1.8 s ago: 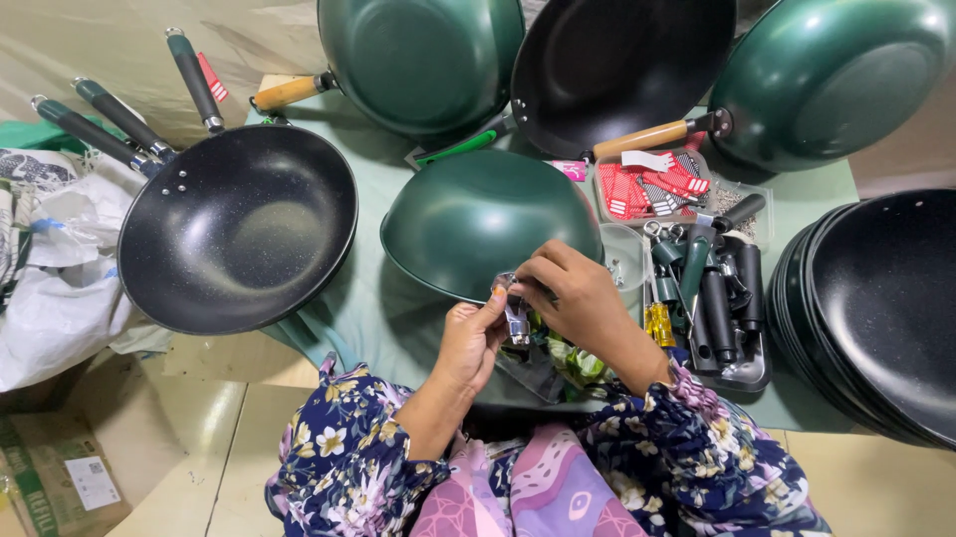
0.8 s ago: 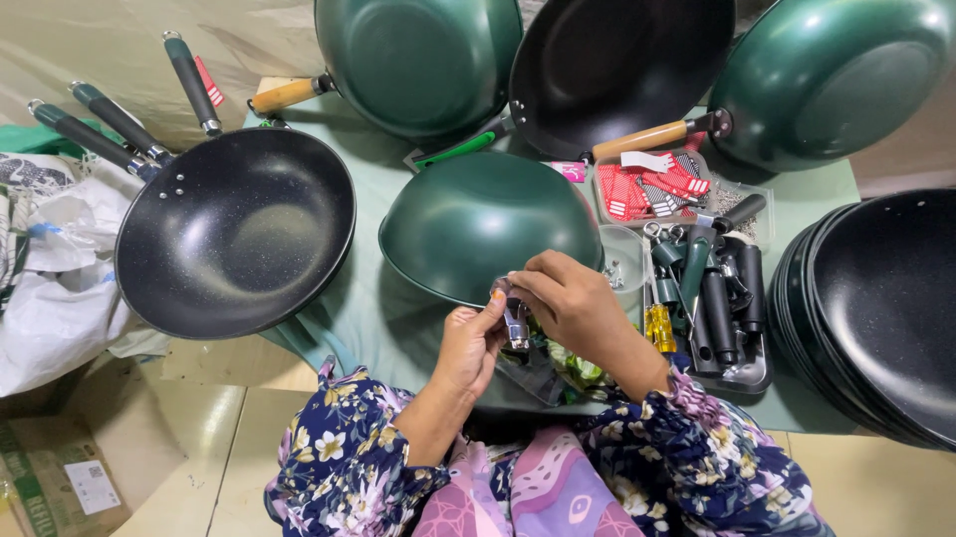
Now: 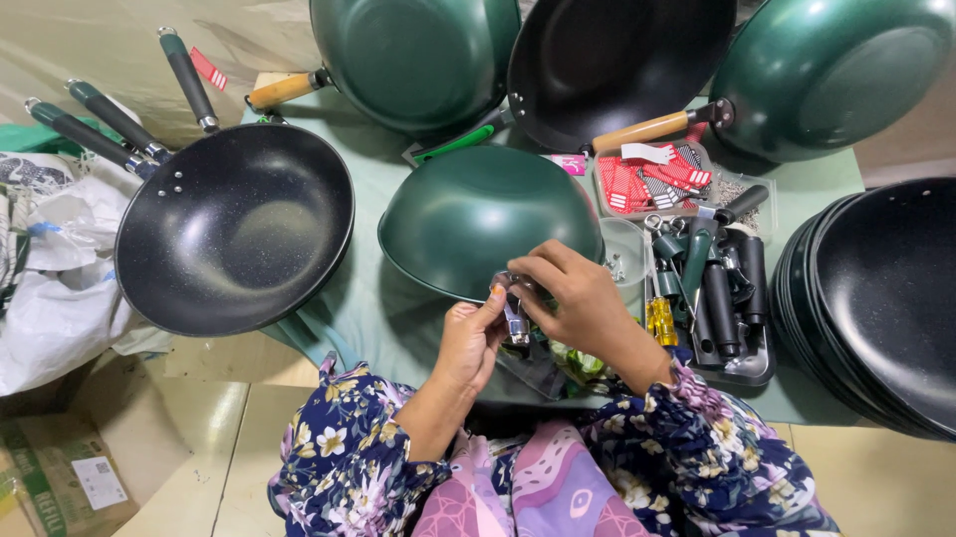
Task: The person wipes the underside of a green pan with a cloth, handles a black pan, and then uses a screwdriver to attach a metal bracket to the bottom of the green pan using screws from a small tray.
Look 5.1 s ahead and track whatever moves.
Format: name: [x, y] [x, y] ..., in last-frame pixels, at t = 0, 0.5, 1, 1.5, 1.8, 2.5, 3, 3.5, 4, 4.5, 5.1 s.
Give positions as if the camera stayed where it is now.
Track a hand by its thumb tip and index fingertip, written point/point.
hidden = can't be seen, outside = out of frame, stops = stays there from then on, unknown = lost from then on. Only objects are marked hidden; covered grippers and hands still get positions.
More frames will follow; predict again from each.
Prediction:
metal handle bracket: [512, 306] [513, 306] [514, 307] [514, 307] [516, 305] [516, 304] [518, 305] [520, 304] [514, 295] [506, 290] [504, 289]
right hand: [514, 284]/[512, 272] [520, 276]/[517, 277] [515, 282]/[522, 280] [526, 276]/[510, 273] [525, 275]/[513, 271] [524, 272]/[516, 274] [519, 276]/[521, 273] [522, 268]/[523, 274] [535, 278]/[529, 272] [522, 286]/[524, 289] [523, 283]/[524, 291]

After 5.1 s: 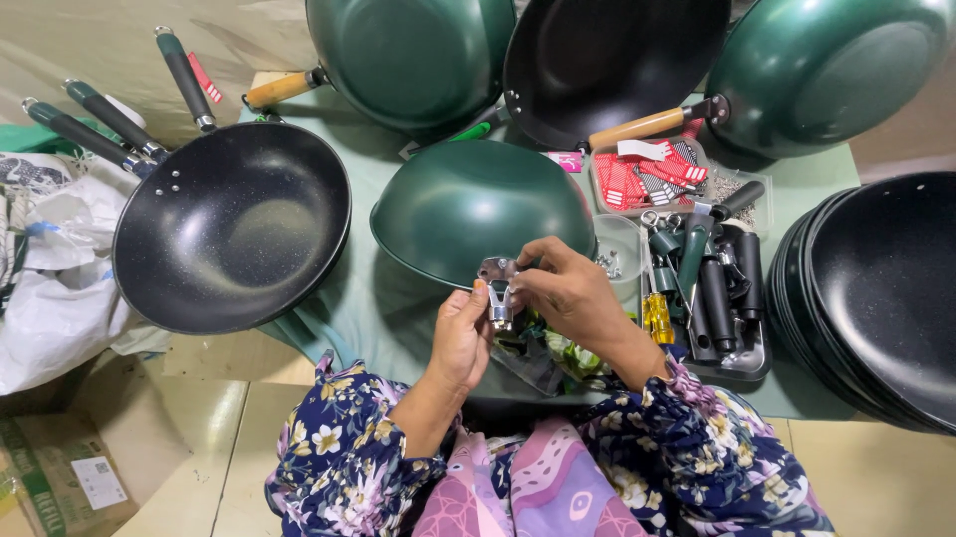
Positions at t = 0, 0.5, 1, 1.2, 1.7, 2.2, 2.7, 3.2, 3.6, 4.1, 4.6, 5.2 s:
green wok without handle: [481, 215] [484, 219] [487, 223] [487, 217] [487, 205] [492, 196] [488, 206] [483, 215] [484, 223] stops
metal handle bracket: [499, 289] [504, 299] [509, 305] [510, 292] [499, 279] [503, 269] [501, 277] [503, 283] [504, 292] [506, 299] stops
right hand: [517, 284]/[518, 292] [518, 278]/[510, 271] [511, 269]/[516, 271] [534, 249]/[540, 249] [617, 235]/[615, 232] [606, 243]/[607, 239] [612, 231]/[607, 230] [598, 277]/[584, 276] [507, 371]/[503, 373] [485, 302]/[491, 294] [504, 327]/[499, 316] [493, 288]/[483, 275]

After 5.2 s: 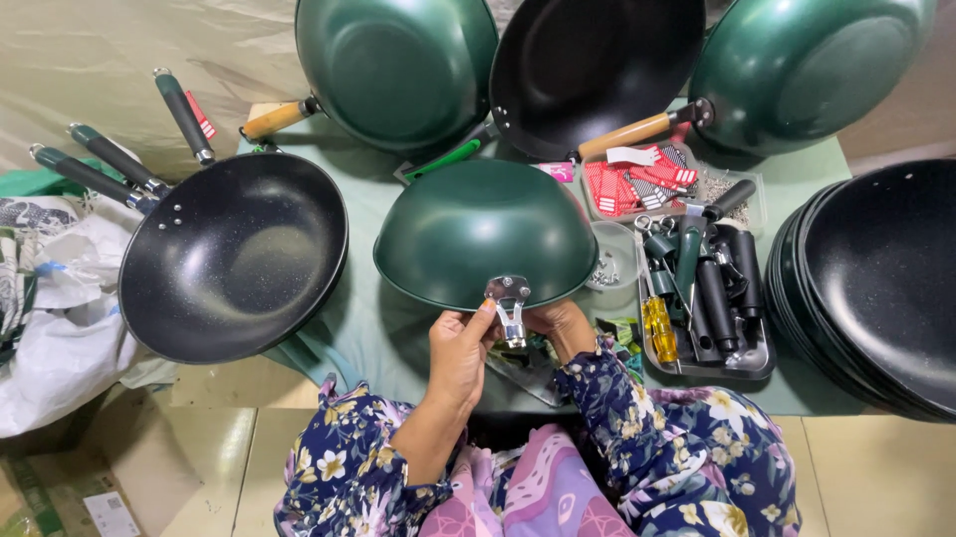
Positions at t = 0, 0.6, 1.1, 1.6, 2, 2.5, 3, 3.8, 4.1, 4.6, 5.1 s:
metal handle bracket: [509, 306] [511, 306] [511, 307] [498, 304] [499, 300] [502, 303] [502, 304] [503, 312] [506, 312] [510, 334] [511, 336]
left hand: [492, 301]/[489, 299] [493, 302]/[489, 298] [493, 304]/[486, 296] [481, 298]/[469, 288] [483, 296]/[469, 286] [486, 298]/[472, 287] [486, 299]/[472, 287] [482, 306]/[472, 300] [487, 306]/[479, 299] stops
right hand: [494, 296]/[484, 284] [499, 292]/[488, 278] [503, 295]/[494, 275] [519, 336]/[529, 335] [623, 246]/[618, 242] [606, 262]/[600, 258] [599, 249]/[597, 250] [601, 226]/[598, 214] [510, 299]/[506, 289] [492, 304]/[488, 303] [493, 304]/[492, 306]

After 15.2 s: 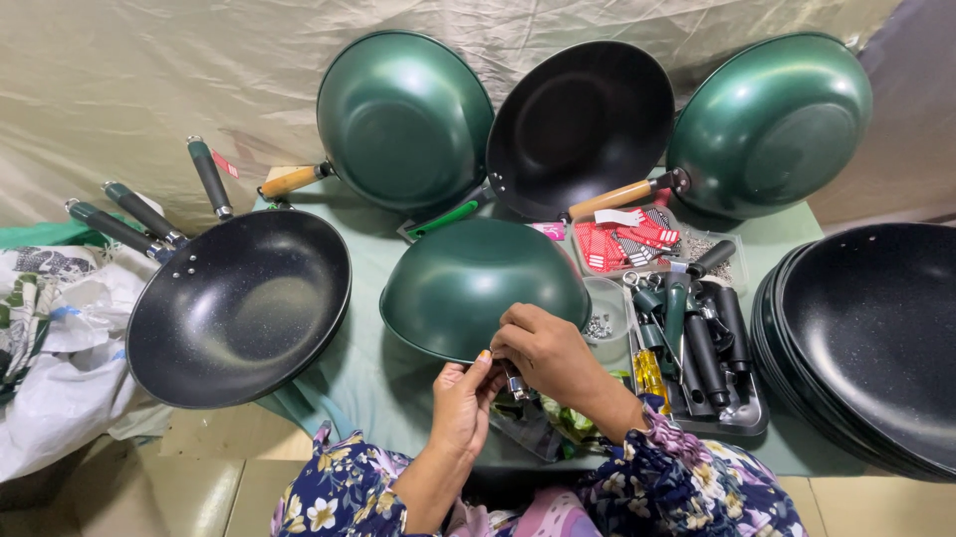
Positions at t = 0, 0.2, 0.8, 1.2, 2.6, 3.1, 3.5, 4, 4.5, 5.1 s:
green wok without handle: [484, 289] [484, 289] [485, 290] [485, 290] [456, 276] [465, 231] [482, 258] [460, 295] stops
metal handle bracket: [515, 380] [516, 380] [517, 383] [516, 382] [498, 344] [536, 325] [581, 314] [577, 315] [576, 306] [576, 300]
left hand: [486, 354]/[481, 355] [486, 354]/[482, 352] [487, 354]/[483, 362] [485, 352]/[479, 361] [480, 332]/[474, 318] [522, 309]/[518, 303] [555, 297]/[563, 292] [534, 327]/[549, 315] [531, 342]/[541, 327] [547, 332]/[557, 315]
right hand: [499, 339]/[501, 346] [501, 339]/[503, 346] [503, 339]/[504, 348] [498, 341]/[501, 347] [550, 335]/[541, 264] [528, 327]/[567, 270] [515, 332]/[503, 339] [520, 345]/[514, 358] [532, 349]/[527, 351] [579, 322]/[576, 323]

